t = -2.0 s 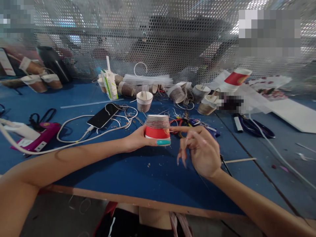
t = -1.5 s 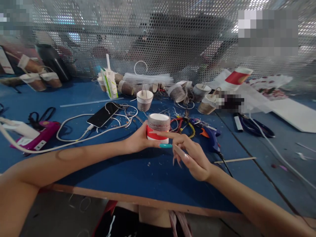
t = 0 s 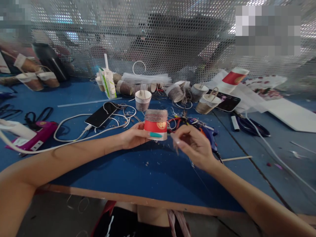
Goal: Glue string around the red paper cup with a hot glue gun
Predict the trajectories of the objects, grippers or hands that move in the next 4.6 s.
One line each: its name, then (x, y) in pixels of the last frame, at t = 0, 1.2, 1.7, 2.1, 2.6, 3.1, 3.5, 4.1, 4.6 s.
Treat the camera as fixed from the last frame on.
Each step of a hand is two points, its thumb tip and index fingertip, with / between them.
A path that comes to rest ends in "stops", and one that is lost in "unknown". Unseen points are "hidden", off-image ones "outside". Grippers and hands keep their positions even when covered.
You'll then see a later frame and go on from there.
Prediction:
left hand: (154, 135)/(159, 127) (156, 132)/(155, 120) (158, 136)/(156, 123) (158, 138)/(160, 125) (158, 136)/(161, 123) (154, 130)/(159, 125) (151, 135)/(161, 129) (147, 136)/(160, 128) (155, 141)/(160, 127)
right hand: (175, 138)/(176, 139) (202, 125)/(198, 135) (167, 143)/(168, 132) (177, 133)/(180, 145) (179, 134)/(178, 146) (177, 130)/(179, 139) (168, 150)/(163, 144) (192, 124)/(187, 134) (181, 142)/(173, 148)

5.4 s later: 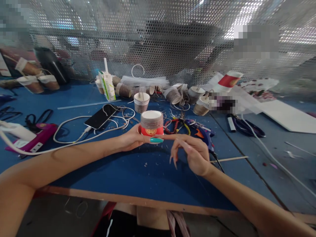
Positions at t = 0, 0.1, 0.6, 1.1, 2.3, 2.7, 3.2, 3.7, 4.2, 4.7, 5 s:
red paper cup wrapped with string: (152, 126) (151, 126) (144, 112) (152, 120) (151, 123) (150, 123) (150, 122) (149, 122) (151, 123) (153, 122) (154, 124)
blue hot glue gun: (202, 132) (202, 132) (202, 132) (202, 130) (194, 121) (194, 123) (196, 123) (197, 121) (194, 120) (180, 123) (180, 123)
left hand: (155, 141)/(158, 127) (154, 139)/(158, 125) (138, 119)/(152, 120) (147, 129)/(154, 122) (156, 136)/(158, 125) (156, 134)/(157, 125) (154, 135)/(156, 124) (153, 135)/(155, 125) (150, 136)/(156, 126) (145, 130)/(158, 132) (143, 132)/(161, 135)
right hand: (182, 139)/(175, 147) (192, 133)/(186, 140) (191, 134)/(183, 147) (193, 126)/(210, 134) (176, 128)/(195, 120) (180, 129)/(198, 120) (182, 130)/(199, 120) (184, 130)/(199, 121) (185, 128)/(201, 123) (190, 137)/(184, 135) (195, 131)/(184, 137)

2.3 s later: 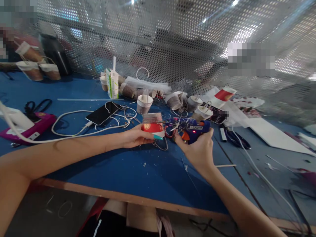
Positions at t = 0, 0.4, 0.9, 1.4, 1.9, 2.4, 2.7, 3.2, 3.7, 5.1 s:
blue hot glue gun: (194, 128) (193, 129) (195, 129) (195, 128) (192, 127) (184, 127) stops
left hand: (158, 138)/(159, 127) (157, 136)/(158, 127) (155, 136)/(157, 126) (155, 136)/(157, 127) (153, 137)/(158, 129) (149, 130)/(159, 134) (147, 133)/(162, 138) (156, 140)/(161, 134) (157, 142)/(162, 134) (156, 136)/(155, 123)
right hand: (176, 132)/(194, 126) (179, 134)/(196, 127) (181, 134)/(197, 127) (183, 135)/(197, 128) (183, 134)/(197, 131) (191, 141)/(185, 139) (196, 136)/(185, 141) (189, 143)/(181, 148) (200, 133)/(193, 140) (178, 132)/(185, 136)

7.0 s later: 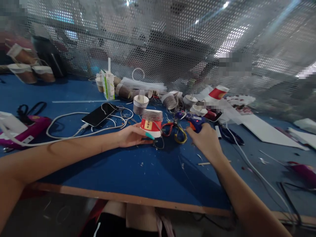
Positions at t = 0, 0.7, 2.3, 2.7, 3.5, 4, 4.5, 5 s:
blue hot glue gun: (197, 122) (195, 124) hidden (203, 128) (193, 126) (194, 125) (195, 123) (188, 130)

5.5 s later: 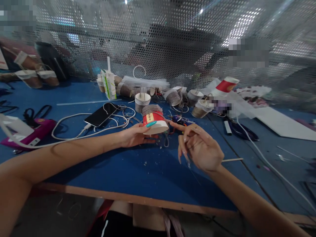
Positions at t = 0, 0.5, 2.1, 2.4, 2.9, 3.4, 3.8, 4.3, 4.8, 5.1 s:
red paper cup wrapped with string: (155, 119) (148, 116) (157, 129) (159, 130) (150, 127) (153, 126) (151, 122) stops
blue hot glue gun: (184, 122) (184, 122) (184, 122) (184, 122) (184, 122) (184, 122) (192, 126) (198, 120) (201, 119) (196, 121)
left hand: (151, 126)/(158, 126) (143, 110)/(154, 119) (154, 142)/(162, 134) (155, 144)/(163, 133) (158, 143)/(159, 126) (157, 140)/(159, 129) (155, 132)/(156, 122) (155, 130)/(155, 123) (154, 129)/(158, 124) (153, 129)/(158, 123)
right hand: (197, 130)/(189, 138) (210, 122)/(200, 128) (209, 125)/(198, 137) (201, 133)/(191, 142) (177, 152)/(171, 161) (186, 146)/(171, 145) (182, 126)/(198, 127) (193, 124)/(199, 128) (184, 126)/(202, 128) (182, 128)/(198, 131)

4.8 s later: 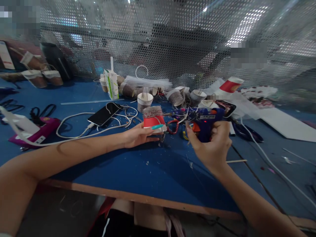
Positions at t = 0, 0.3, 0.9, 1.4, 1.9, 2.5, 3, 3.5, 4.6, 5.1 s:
red paper cup wrapped with string: (154, 120) (154, 121) (154, 120) (154, 120) (154, 120) (153, 119) (159, 123) (156, 122) (159, 128) (159, 126)
blue hot glue gun: (205, 119) (199, 122) (199, 121) (201, 120) (201, 120) (180, 123) stops
left hand: (157, 129)/(161, 124) (156, 129)/(161, 123) (158, 130)/(159, 123) (155, 132)/(157, 123) (153, 133)/(156, 122) (157, 128)/(157, 124) (154, 131)/(160, 130) (157, 134)/(159, 125) (160, 142)/(164, 131) (157, 141)/(165, 130)
right hand: (187, 126)/(205, 128) (185, 128)/(201, 131) (187, 128)/(202, 133) (190, 128)/(204, 134) (190, 127)/(204, 130) (179, 135)/(185, 135) (190, 127)/(193, 131) (212, 126)/(204, 128) (199, 128)/(194, 137) (186, 141)/(181, 144)

